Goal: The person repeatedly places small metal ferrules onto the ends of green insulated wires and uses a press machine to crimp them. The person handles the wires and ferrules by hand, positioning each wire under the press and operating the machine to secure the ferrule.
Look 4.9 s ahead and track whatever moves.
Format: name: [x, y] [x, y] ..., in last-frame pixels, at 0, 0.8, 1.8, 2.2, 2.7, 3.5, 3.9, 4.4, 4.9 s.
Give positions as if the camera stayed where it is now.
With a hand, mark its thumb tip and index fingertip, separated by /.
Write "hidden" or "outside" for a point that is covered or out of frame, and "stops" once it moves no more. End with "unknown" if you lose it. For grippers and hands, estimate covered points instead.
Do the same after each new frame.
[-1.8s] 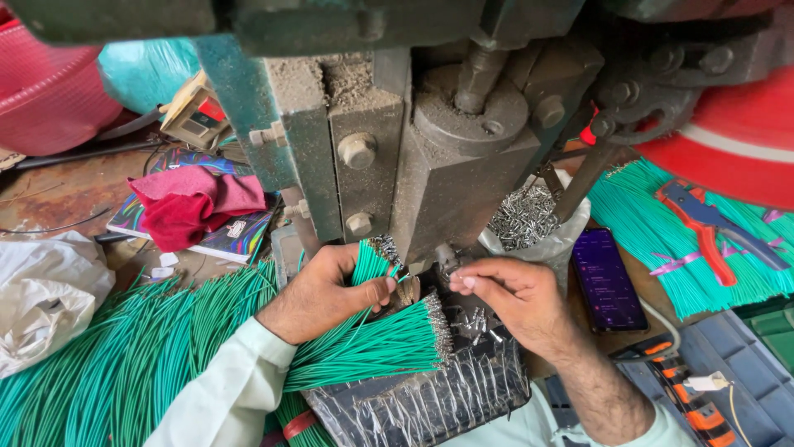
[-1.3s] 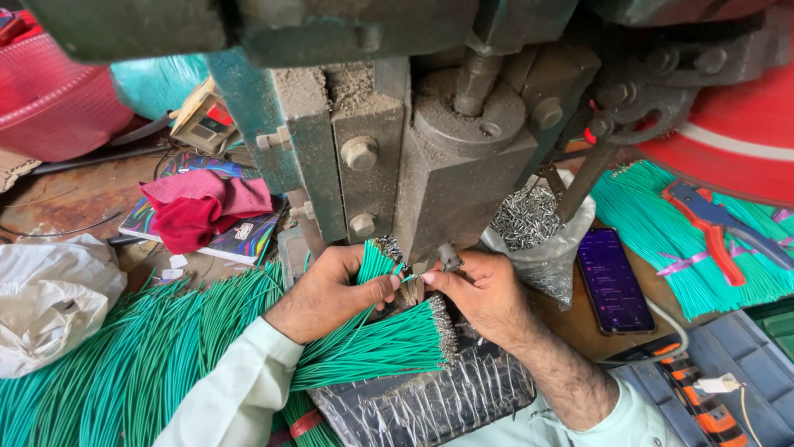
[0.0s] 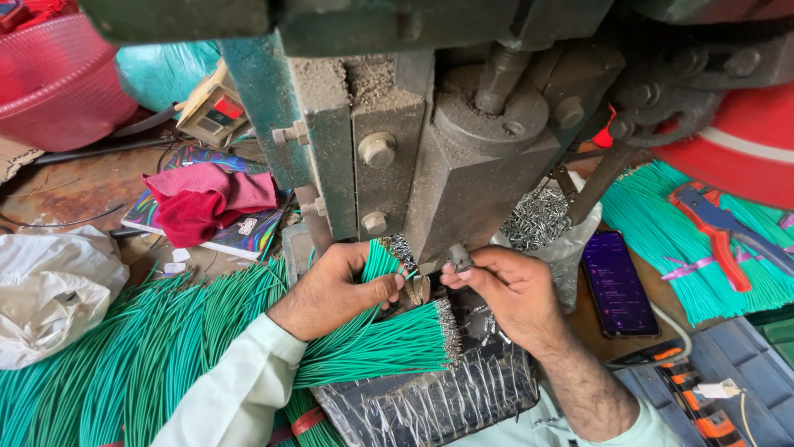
small metal ferrule: [444, 274] [423, 274] hidden hidden hidden hidden hidden hidden hidden
small metal ferrule: hidden hidden hidden hidden hidden hidden hidden [476, 278] [424, 274]
right hand: [467, 273]/[457, 266] [436, 279]/[433, 275] [436, 274]/[436, 273] [439, 281]/[434, 274] [467, 301]/[466, 294] [436, 276]/[433, 270] [484, 297]/[479, 288] [489, 277]/[478, 273] [436, 276]/[437, 276]

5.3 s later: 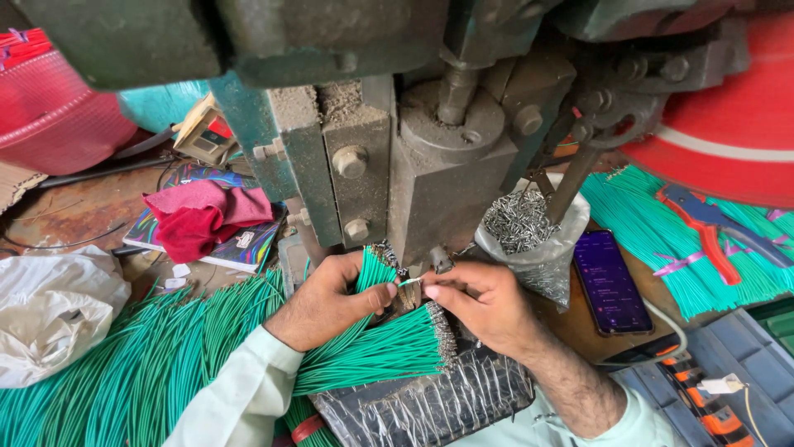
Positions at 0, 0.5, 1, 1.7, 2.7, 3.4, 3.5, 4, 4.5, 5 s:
small metal ferrule: hidden [465, 286] [418, 279] hidden hidden hidden hidden hidden hidden hidden
small metal ferrule: hidden hidden hidden [475, 322] [423, 285] hidden hidden hidden hidden hidden
small metal ferrule: hidden hidden hidden hidden hidden [476, 300] [464, 288] [417, 278] hidden hidden
small metal ferrule: hidden hidden hidden hidden hidden hidden hidden hidden [464, 302] [454, 283]
right hand: [433, 294]/[425, 283] [477, 291]/[469, 286] [429, 282]/[427, 279] [484, 323]/[478, 315] [431, 282]/[427, 276] [483, 307]/[480, 300] [473, 291]/[465, 285] [429, 281]/[430, 281] [475, 304]/[465, 297] [465, 287]/[456, 280]

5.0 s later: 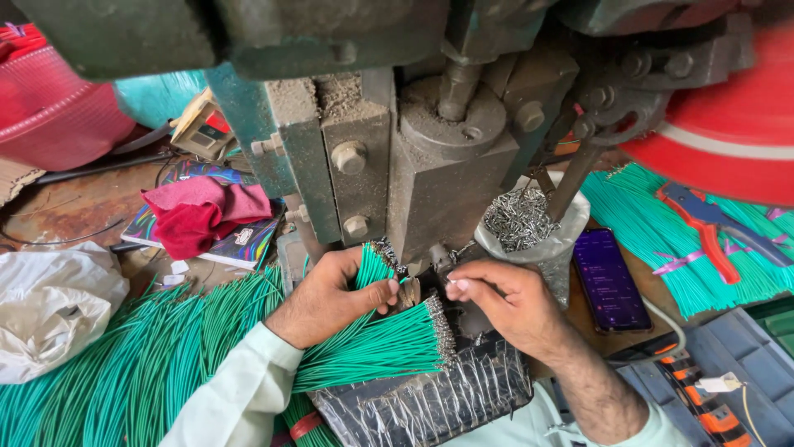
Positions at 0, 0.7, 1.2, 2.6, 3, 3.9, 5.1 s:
bundle of green wires: [372, 268] [373, 270] [372, 269] [375, 267] [375, 267] [389, 294] [372, 270]
handful of metal ferrules: hidden hidden hidden [528, 217] [552, 209] [475, 333] [475, 333]
small metal ferrule: [450, 281] [415, 278] hidden hidden hidden hidden hidden
small metal ferrule: hidden hidden hidden hidden hidden [472, 305] [423, 275]
left hand: [395, 287]/[392, 291] [393, 284]/[390, 289] [394, 293]/[391, 293] [391, 292]/[396, 282] [393, 288]/[394, 282] [397, 317]/[399, 307] [391, 294]/[392, 288]
right hand: [461, 285]/[453, 278] [429, 283]/[426, 279] [476, 317]/[471, 308] [530, 229]/[524, 213] [549, 203]/[541, 196] [483, 318]/[477, 306] [439, 278]/[430, 269]

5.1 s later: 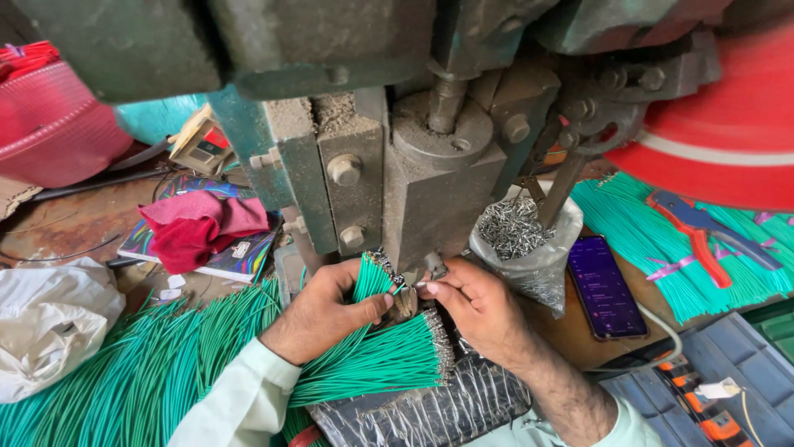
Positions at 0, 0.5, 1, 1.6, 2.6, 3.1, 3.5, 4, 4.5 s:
small metal ferrule: hidden hidden hidden hidden [449, 306] [446, 287] [412, 289] hidden hidden
right hand: [437, 287]/[428, 278] [425, 287]/[423, 283] [439, 279]/[432, 262] [473, 298]/[465, 290] [458, 308]/[449, 299] [460, 292]/[451, 286] [426, 290]/[425, 290] [447, 309]/[441, 300] [455, 300]/[451, 290]

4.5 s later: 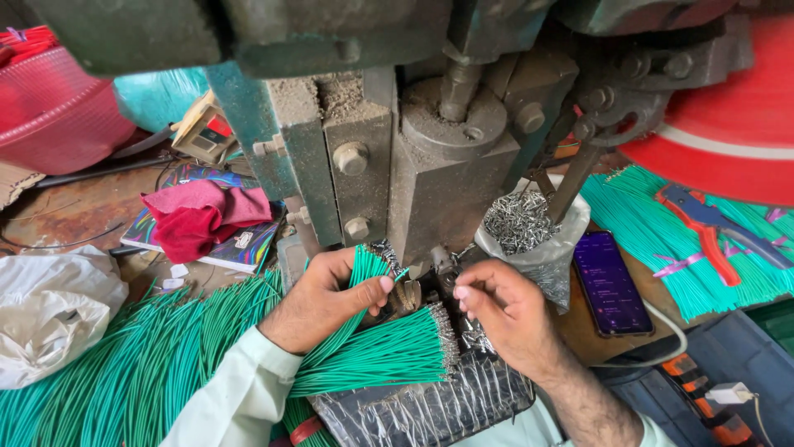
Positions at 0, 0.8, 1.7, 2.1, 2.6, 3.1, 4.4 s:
small metal ferrule: hidden hidden hidden [470, 318] [422, 277] hidden hidden
right hand: [460, 292]/[456, 282] [452, 298]/[446, 287] [428, 282]/[424, 276] [479, 319]/[473, 311] [441, 281]/[433, 276] [431, 279]/[428, 276] [430, 284]/[428, 283]

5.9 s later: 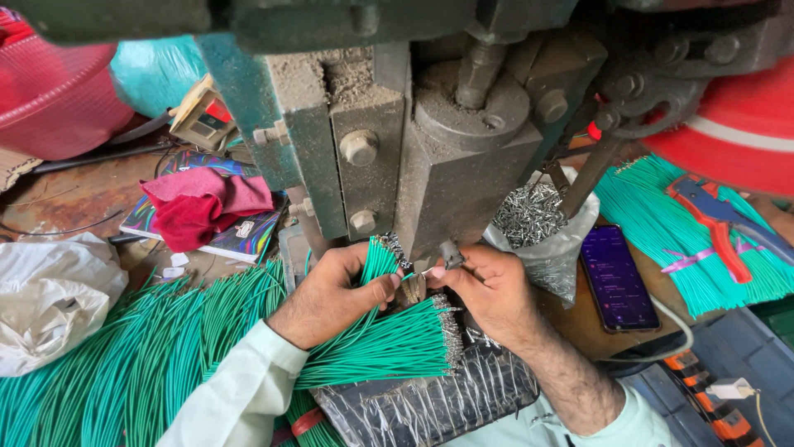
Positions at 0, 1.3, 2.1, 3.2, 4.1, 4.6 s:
small metal ferrule: hidden [450, 287] [426, 272] hidden hidden hidden
small metal ferrule: hidden hidden hidden [475, 283] [416, 272] hidden
right hand: [437, 272]/[433, 269] [463, 290]/[456, 282] [442, 273]/[435, 268] [478, 283]/[472, 279] [431, 278]/[426, 271] [479, 306]/[470, 299]

